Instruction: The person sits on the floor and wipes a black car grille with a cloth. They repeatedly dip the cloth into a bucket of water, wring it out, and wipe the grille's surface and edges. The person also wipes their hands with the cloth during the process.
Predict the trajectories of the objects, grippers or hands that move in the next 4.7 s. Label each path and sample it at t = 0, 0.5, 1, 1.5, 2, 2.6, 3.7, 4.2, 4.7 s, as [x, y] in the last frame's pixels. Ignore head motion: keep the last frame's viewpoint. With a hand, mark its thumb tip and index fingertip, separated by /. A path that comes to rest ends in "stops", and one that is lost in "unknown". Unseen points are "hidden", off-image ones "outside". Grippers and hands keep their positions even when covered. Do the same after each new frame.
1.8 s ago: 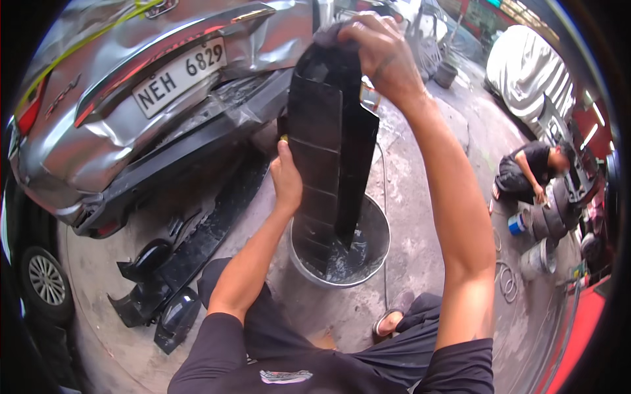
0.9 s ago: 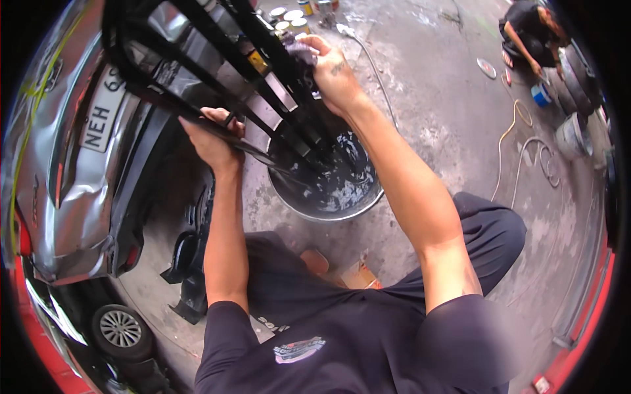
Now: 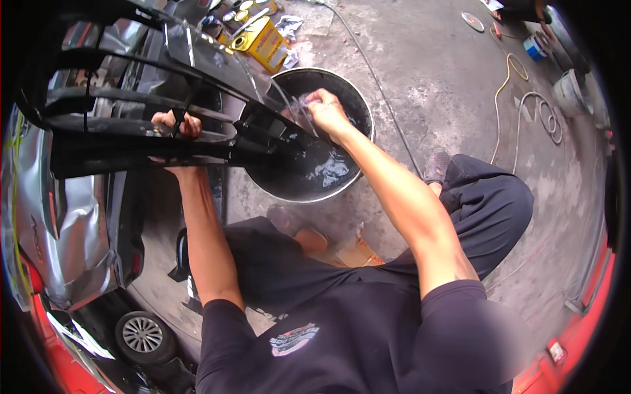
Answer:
black car grille: [163, 103] [160, 107] [174, 96] [233, 68] [230, 62] [243, 75] [233, 56] [225, 19] [227, 26]
purple cloth: [308, 103] [311, 106] [314, 109] [323, 109] [334, 60] [352, 133] [225, 71] [285, 102] [115, 35]
left hand: [147, 134]/[169, 127] [156, 130]/[163, 125] [133, 129]/[164, 125] [169, 83]/[196, 92] [174, 81]/[138, 81] [196, 83]/[167, 68] [202, 67]/[195, 51] [199, 74]/[207, 50] [235, 70]/[205, 55]
right hand: [312, 105]/[309, 101] [333, 140]/[336, 134] [323, 116]/[313, 107] [294, 153]/[321, 95] [317, 99]/[323, 65] [359, 149]/[352, 134] [244, 78]/[219, 60] [293, 119]/[278, 100] [125, 43]/[107, 32]

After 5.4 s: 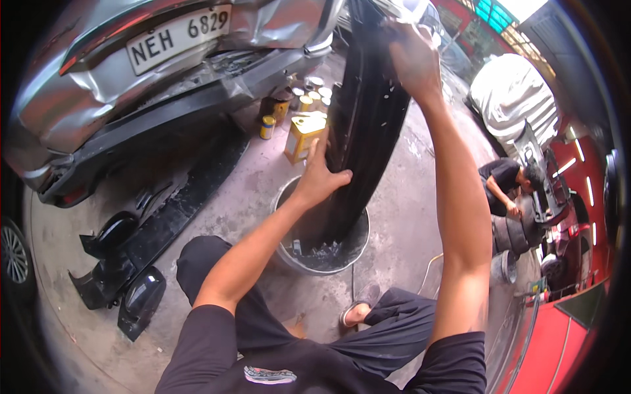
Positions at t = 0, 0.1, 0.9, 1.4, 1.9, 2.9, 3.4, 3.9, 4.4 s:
black car grille: [363, 123] [357, 125] [349, 153] [350, 161] [349, 164] [346, 177] [336, 169] [336, 175] [332, 176]
purple cloth: [386, 37] [383, 34] [384, 121] [345, 218] [352, 189] [323, 230] [323, 221] [322, 213] [326, 226]
left hand: [348, 174]/[324, 128] [344, 173]/[320, 127] [343, 169]/[325, 125] [348, 166]/[318, 121] [343, 162]/[319, 117] [342, 189]/[316, 145] [342, 161]/[309, 120] [340, 153]/[313, 118] [340, 158]/[308, 120]
right hand: [393, 46]/[390, 25] [386, 52]/[384, 28] [381, 134]/[383, 115] [345, 225]/[349, 214] [343, 207]/[345, 183] [318, 246]/[321, 233] [309, 255]/[319, 243] [319, 226]/[330, 212] [322, 233]/[323, 230]

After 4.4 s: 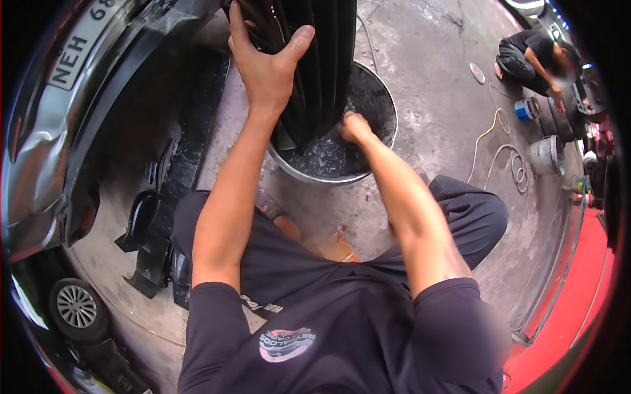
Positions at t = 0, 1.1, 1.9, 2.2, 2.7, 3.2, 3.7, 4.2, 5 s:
black car grille: [311, 54] [342, 23] [366, 7] [363, 5] [351, 21] [364, 20] [347, 22] [326, 38] [358, 36]
purple cloth: [345, 116] [353, 81] [324, 102] [316, 27] [307, 72] [326, 124] [339, 165] [347, 147] [363, 109]
left hand: [311, 27]/[246, 2] [342, 72]/[289, 37] [290, 38]/[318, 46] [289, 35]/[318, 47] [283, 29]/[314, 37] [368, 108]/[318, 32] [362, 94]/[302, 27] [331, 92]/[266, 36] [349, 134]/[344, 118]
right hand: [342, 125]/[344, 121] [357, 86]/[361, 67] [326, 126]/[324, 113] [332, 39]/[327, 27] [321, 104]/[319, 89] [294, 150]/[288, 142] [350, 168]/[331, 159] [357, 147]/[355, 144] [390, 106]/[382, 99]

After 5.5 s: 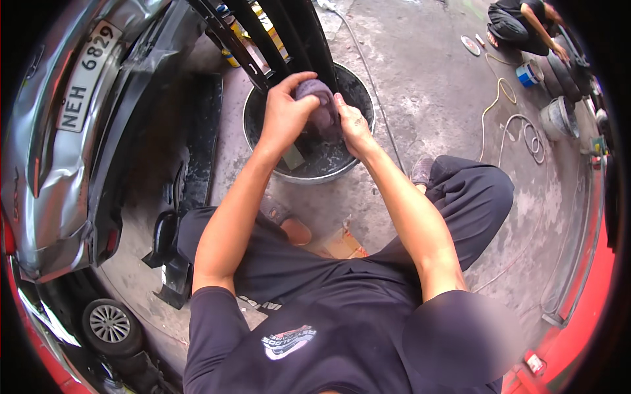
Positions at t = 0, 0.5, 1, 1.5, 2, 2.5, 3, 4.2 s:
purple cloth: [318, 103] [329, 126] [325, 129] [323, 133] [348, 143] [326, 133] [328, 123] hidden
left hand: [316, 102]/[315, 80] [315, 145]/[321, 108] [316, 135]/[313, 122] [316, 145]/[315, 120] [327, 128]/[346, 97] [317, 138]/[324, 94] [316, 117]/[318, 96] [349, 73]/[342, 81]
right hand: [334, 96]/[321, 111] [330, 123]/[323, 120] [328, 143]/[326, 129] [327, 141]/[328, 127] [331, 145]/[327, 144] [331, 136]/[329, 125] [330, 139]/[331, 126] [307, 131]/[313, 132]

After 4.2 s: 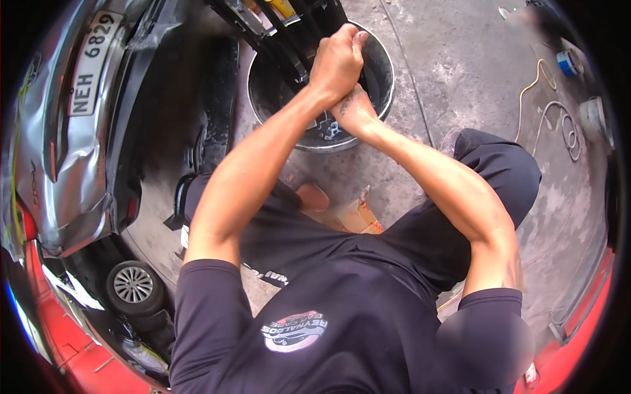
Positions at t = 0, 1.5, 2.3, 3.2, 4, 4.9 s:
purple cloth: hidden hidden [315, 146] hidden [346, 149] [381, 51]
left hand: [362, 31]/[356, 41] [332, 33]/[340, 39] [208, 49]/[231, 0] [340, 31]/[343, 39] [232, 1]/outside [387, 32]/[374, 41]
right hand: [318, 95]/[326, 96] [314, 106]/[319, 97] [295, 146]/[279, 173] [328, 92]/[330, 82] [324, 146]/[302, 164] [340, 83]/[340, 83]

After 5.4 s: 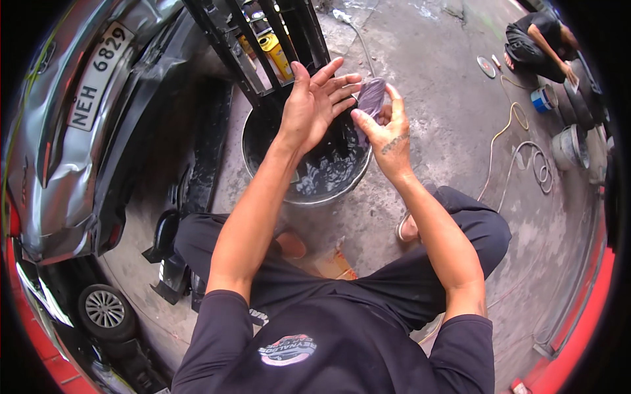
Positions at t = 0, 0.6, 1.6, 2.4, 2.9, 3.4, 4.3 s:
purple cloth: [371, 98] [320, 133] [338, 112] [327, 103] [395, 147] [377, 107] [380, 114]
left hand: [293, 60]/[345, 65] [344, 79]/[350, 75] [312, 85]/[342, 79] [326, 102]/[336, 93] [394, 150]/[393, 128] [382, 103]/[379, 95] [379, 104]/[377, 91]
right hand: [356, 115]/[375, 92] [326, 143]/[328, 117] [340, 117]/[349, 97] [342, 108]/[341, 89] [374, 86]/[357, 86] [372, 95]/[356, 90] [357, 111]/[358, 98]

